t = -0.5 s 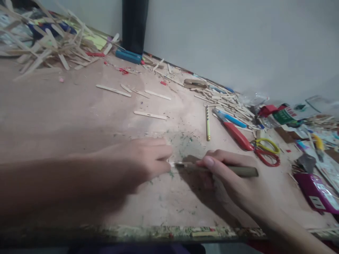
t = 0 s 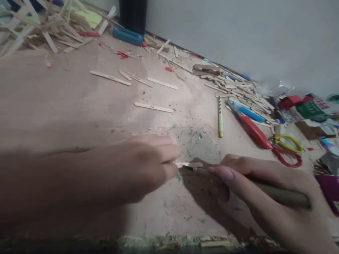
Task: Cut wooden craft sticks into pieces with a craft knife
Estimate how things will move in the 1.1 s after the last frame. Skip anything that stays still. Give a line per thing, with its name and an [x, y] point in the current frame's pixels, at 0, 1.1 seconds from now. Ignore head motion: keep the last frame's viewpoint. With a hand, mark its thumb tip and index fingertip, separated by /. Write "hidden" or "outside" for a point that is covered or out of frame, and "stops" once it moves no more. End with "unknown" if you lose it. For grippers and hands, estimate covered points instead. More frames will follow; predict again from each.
craft knife with olive handle: [247, 185] [229, 162]
left hand: [150, 164]/[158, 181] [168, 159]/[162, 179]
right hand: [213, 168]/[214, 185] [215, 148]/[208, 162]

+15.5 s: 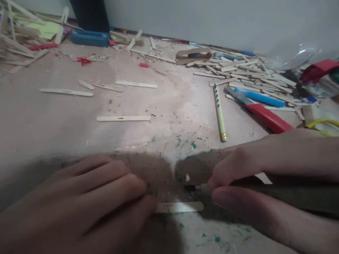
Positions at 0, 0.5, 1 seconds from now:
wooden craft stick: [168, 207] [165, 213] [160, 220]

